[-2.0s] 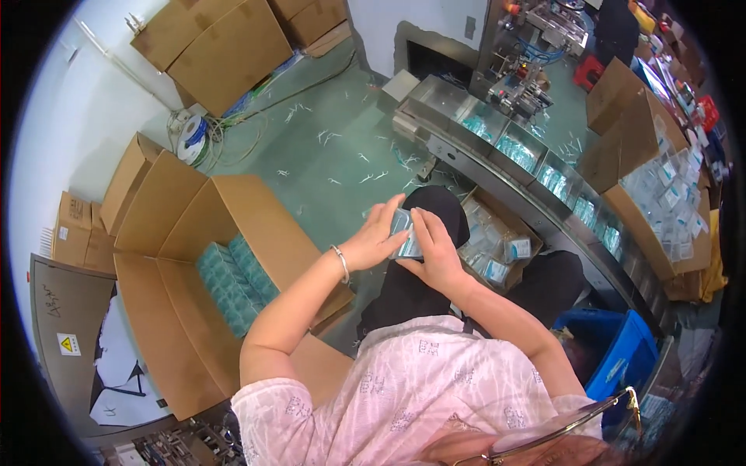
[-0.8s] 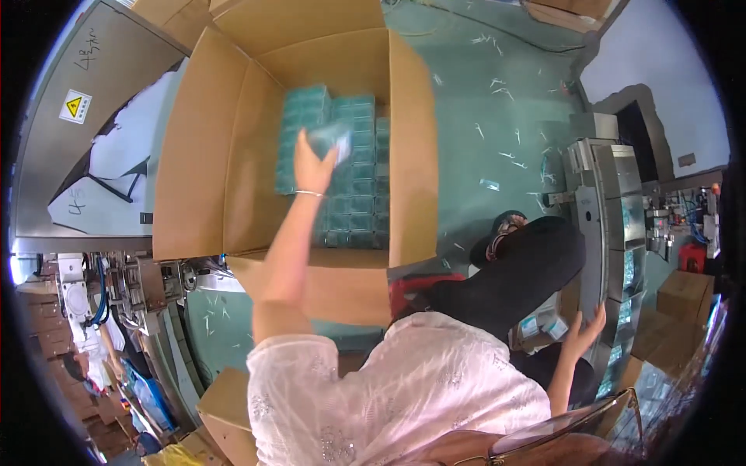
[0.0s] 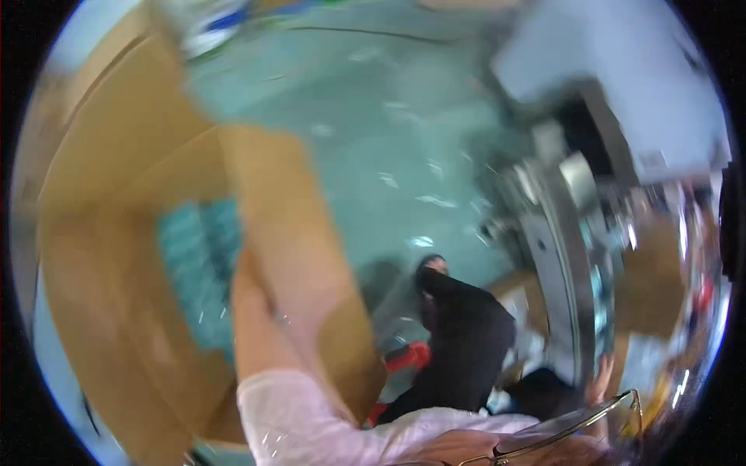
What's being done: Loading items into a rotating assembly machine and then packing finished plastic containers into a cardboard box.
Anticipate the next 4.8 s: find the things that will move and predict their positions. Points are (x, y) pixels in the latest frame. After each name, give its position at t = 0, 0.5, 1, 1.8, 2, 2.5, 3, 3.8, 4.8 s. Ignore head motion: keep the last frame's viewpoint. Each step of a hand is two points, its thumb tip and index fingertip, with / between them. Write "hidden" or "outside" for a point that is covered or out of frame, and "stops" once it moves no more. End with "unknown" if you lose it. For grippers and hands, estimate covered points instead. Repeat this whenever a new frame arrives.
clear plastic floss pick container: hidden hidden hidden (466, 294) (483, 292) (501, 366) (502, 374) (548, 383) (554, 371)
bunch of teal floss picks: (598, 364) (598, 364) (598, 364) (589, 352) (591, 349) (592, 342) (593, 338) (619, 363) (561, 392)
left hand: (303, 187)/(304, 179) (392, 247)/(395, 233) (520, 333)/(528, 319) (459, 308)/(458, 298) (473, 303)/(474, 294) (495, 375)/(501, 362) (491, 388)/(509, 366) (537, 400)/(565, 359) (532, 383)/(563, 337)
right hand: (596, 364)/(605, 351) (538, 345)/(542, 335) (508, 323)/(507, 319) (578, 353)/(589, 359) (586, 343)/(591, 355) (592, 333)/(588, 340) (592, 330)/(588, 336) (612, 362)/(616, 346) (536, 402)/(569, 376)

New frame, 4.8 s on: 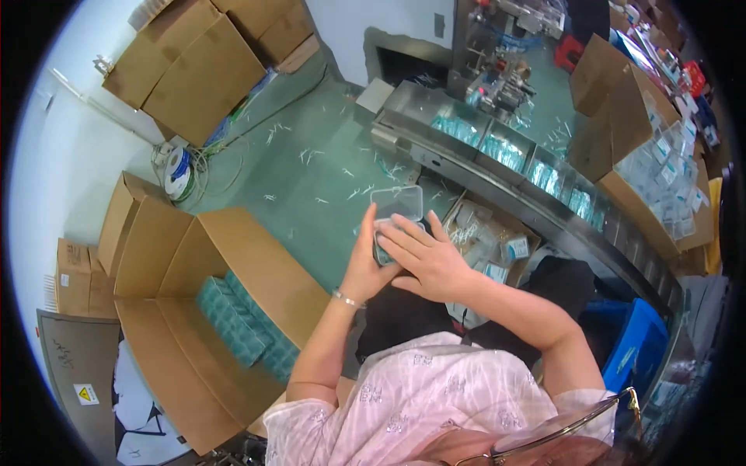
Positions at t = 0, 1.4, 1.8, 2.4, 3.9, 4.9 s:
clear plastic floss pick container: (394, 234) (222, 298) (251, 254) (314, 264) (380, 248) (273, 259)
left hand: (403, 258)/(375, 204) (232, 296)/(212, 298) (255, 260)/(244, 247) (331, 274)/(306, 237) (390, 272)/(385, 219) (257, 270)/(251, 259)
right hand: (402, 271)/(389, 227) (511, 212)/(507, 193) (530, 227)/(524, 220) (323, 277)/(319, 241) (381, 255)/(388, 220) (371, 259)/(362, 240)

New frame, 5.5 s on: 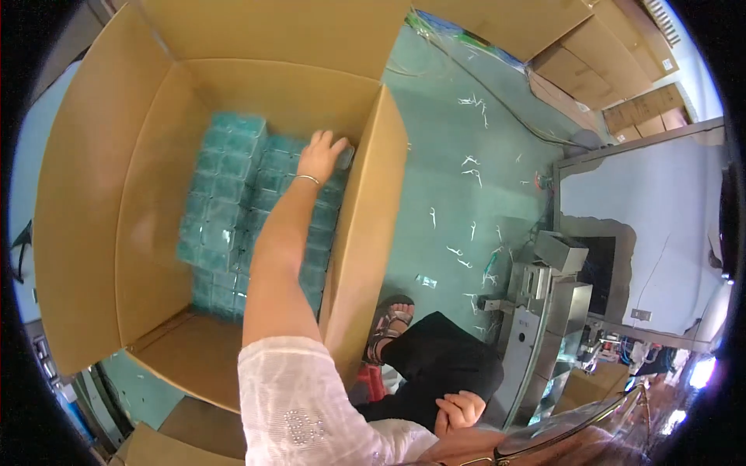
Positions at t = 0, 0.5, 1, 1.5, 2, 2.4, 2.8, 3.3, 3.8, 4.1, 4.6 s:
clear plastic floss pick container: hidden hidden (464, 443) (442, 398) (490, 438) (467, 464) (459, 462) (456, 447) (481, 454) (505, 455) (517, 452)
bunch of teal floss picks: (516, 445) (516, 445) (516, 445) (516, 445) (516, 445) (516, 436) (522, 430) (526, 427) (535, 444) (536, 462) (520, 464)
left hand: (331, 154)/(344, 139) (294, 182)/(277, 151) (523, 423)/(541, 418) (439, 399)/(443, 384) (490, 409)/(492, 412) (460, 438)/(479, 424) (436, 448)/(455, 432) (450, 428)/(452, 410) (480, 434)/(479, 420) (486, 440)/(516, 433) (481, 446)/(511, 437)
right hand: (443, 408)/(442, 403) (441, 413)/(444, 407) (466, 453)/(481, 450) (502, 433)/(502, 441) (490, 446)/(491, 443) (515, 425)/(515, 438) (528, 417)/(513, 421) (527, 415)/(513, 420) (530, 432)/(527, 432) (518, 452)/(534, 445) (499, 457)/(526, 452)

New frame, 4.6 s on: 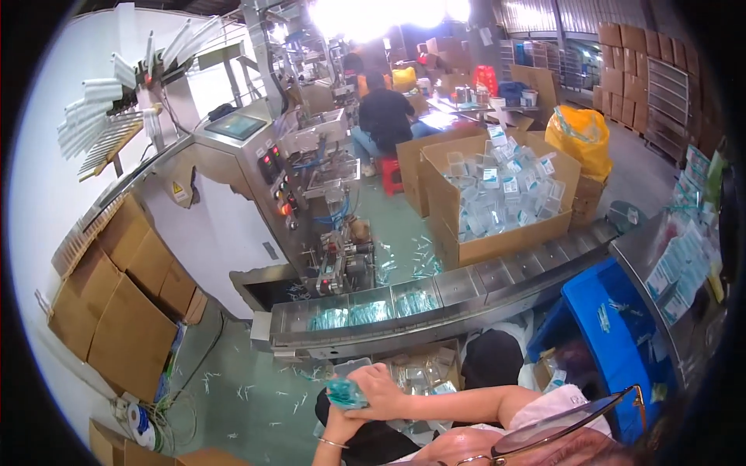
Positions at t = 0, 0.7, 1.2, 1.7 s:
clear plastic floss pick container: (350, 390) (336, 401) (339, 395) (323, 392)
bunch of teal floss picks: (346, 394) (331, 414) (339, 406) (327, 408)
left hand: (374, 409)/(359, 385) (355, 411)/(338, 390) (360, 416)/(334, 389) (347, 410)/(329, 393)
right hand: (351, 410)/(353, 377) (341, 424)/(333, 388) (346, 421)/(334, 385) (336, 420)/(318, 405)

